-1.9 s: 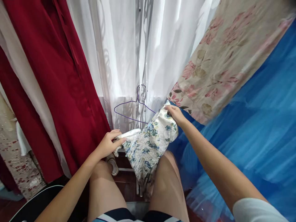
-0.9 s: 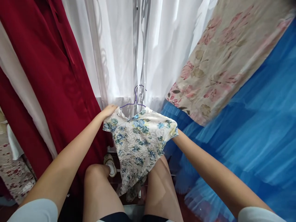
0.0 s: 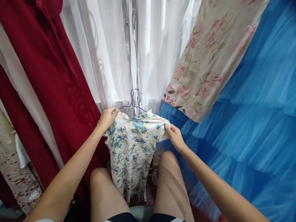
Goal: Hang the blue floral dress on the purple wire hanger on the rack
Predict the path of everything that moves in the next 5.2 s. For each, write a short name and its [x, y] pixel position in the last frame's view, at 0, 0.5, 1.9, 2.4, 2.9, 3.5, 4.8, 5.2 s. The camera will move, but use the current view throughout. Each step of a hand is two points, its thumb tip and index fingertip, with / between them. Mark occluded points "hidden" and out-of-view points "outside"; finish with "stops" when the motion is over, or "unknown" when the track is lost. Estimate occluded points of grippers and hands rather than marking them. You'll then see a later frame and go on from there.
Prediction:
blue floral dress: [133, 148] [143, 137] [96, 172] [125, 153] [136, 146] [140, 146] [136, 146] [138, 147]
purple wire hanger: [132, 110] [131, 105] hidden [141, 115] [139, 110] [138, 106] stops
right hand: [167, 125]/[164, 128] [171, 102]/[168, 103] [147, 152]/[143, 123] [160, 135]/[159, 118] [160, 125]/[157, 111] [141, 170]/[144, 172] [142, 112]/[142, 110] [142, 108]/[143, 107]

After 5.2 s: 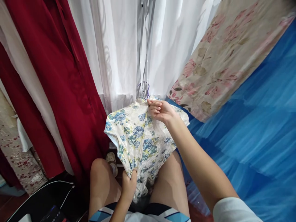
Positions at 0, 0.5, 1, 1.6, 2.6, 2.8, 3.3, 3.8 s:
blue floral dress: [142, 141] [143, 136] [148, 133] [149, 139] [166, 143] [171, 152] [171, 179] [145, 156]
left hand: [135, 170]/[134, 167] [137, 143]/[125, 135] [149, 125]/[151, 126] [150, 107]/[151, 108] [163, 143]/[163, 142] [174, 153]/[177, 155] [159, 171]/[156, 176] [116, 131]/[113, 131]
right hand: [151, 101]/[152, 100] [157, 112]/[153, 115] [154, 110]/[151, 113] [153, 114]/[149, 120] [165, 161]/[164, 158] [162, 174]/[155, 158] [186, 158]/[173, 160] [172, 136]/[168, 126]

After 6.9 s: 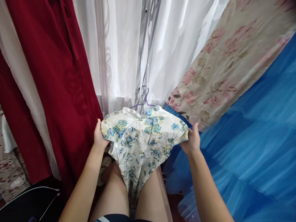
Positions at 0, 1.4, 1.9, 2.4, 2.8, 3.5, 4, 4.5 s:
blue floral dress: [142, 141] hidden hidden [127, 148] [132, 145] [134, 144] [136, 142] [135, 134]
purple wire hanger: [145, 107] hidden hidden [139, 112] stops
right hand: [185, 122]/[169, 123] [175, 218]/[157, 182] [150, 184]/[146, 166] [139, 162]/[141, 170] [129, 170]/[133, 178] [141, 116]/[140, 120] [141, 122]/[142, 126] [142, 136]/[144, 139]

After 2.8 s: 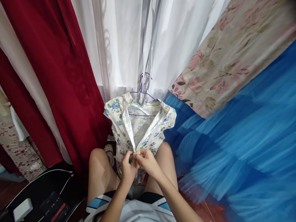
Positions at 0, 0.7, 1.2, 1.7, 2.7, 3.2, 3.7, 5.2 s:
blue floral dress: [136, 133] [138, 131] [141, 129] [138, 122] [145, 159] [154, 143] [143, 138] [140, 130]
left hand: [136, 158]/[135, 157] [142, 160]/[141, 165] [144, 108]/[145, 109] [103, 100]/[104, 103] [149, 142]/[151, 140] [138, 145]/[138, 145] [128, 130]/[128, 133] [118, 91]/[118, 96]
right hand: [134, 154]/[138, 161] [144, 104]/[144, 108] [145, 110]/[146, 113] [146, 123]/[147, 126] [151, 144]/[149, 147] [177, 114]/[175, 114] [150, 102]/[149, 104] [163, 102]/[161, 105]

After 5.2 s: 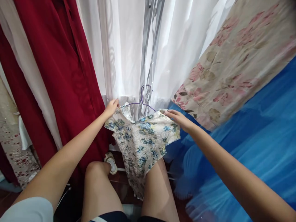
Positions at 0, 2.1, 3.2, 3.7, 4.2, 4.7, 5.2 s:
blue floral dress: [141, 142] [139, 144] [144, 152] [143, 150] [145, 150] [147, 145] [145, 142]
purple wire hanger: [141, 108] [158, 108] [148, 111] [150, 113] stops
left hand: [120, 102]/[120, 106] [117, 152]/[123, 144] [134, 181]/[135, 176] [134, 183]/[136, 183] [117, 164]/[116, 159] [150, 176]/[151, 179] [151, 182]/[155, 176]
right hand: [165, 113]/[163, 117] [171, 130]/[175, 116] [164, 132]/[158, 111] [155, 164]/[154, 163] [150, 171]/[154, 185] [152, 168]/[150, 178] [156, 113]/[154, 117]

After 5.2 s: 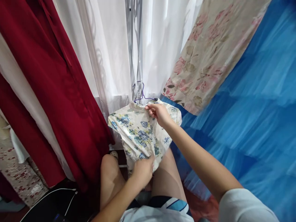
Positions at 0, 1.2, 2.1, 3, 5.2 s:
blue floral dress: [142, 133] [151, 132] [162, 132] [158, 173] [142, 138]
left hand: [152, 166]/[155, 161] [115, 122]/[116, 125] [171, 143]/[173, 148] [140, 171]/[135, 173] [99, 113]/[106, 108]
right hand: [148, 105]/[147, 110] [154, 134]/[155, 140] [164, 148]/[167, 135] [173, 164]/[168, 162] [177, 107]/[164, 114]

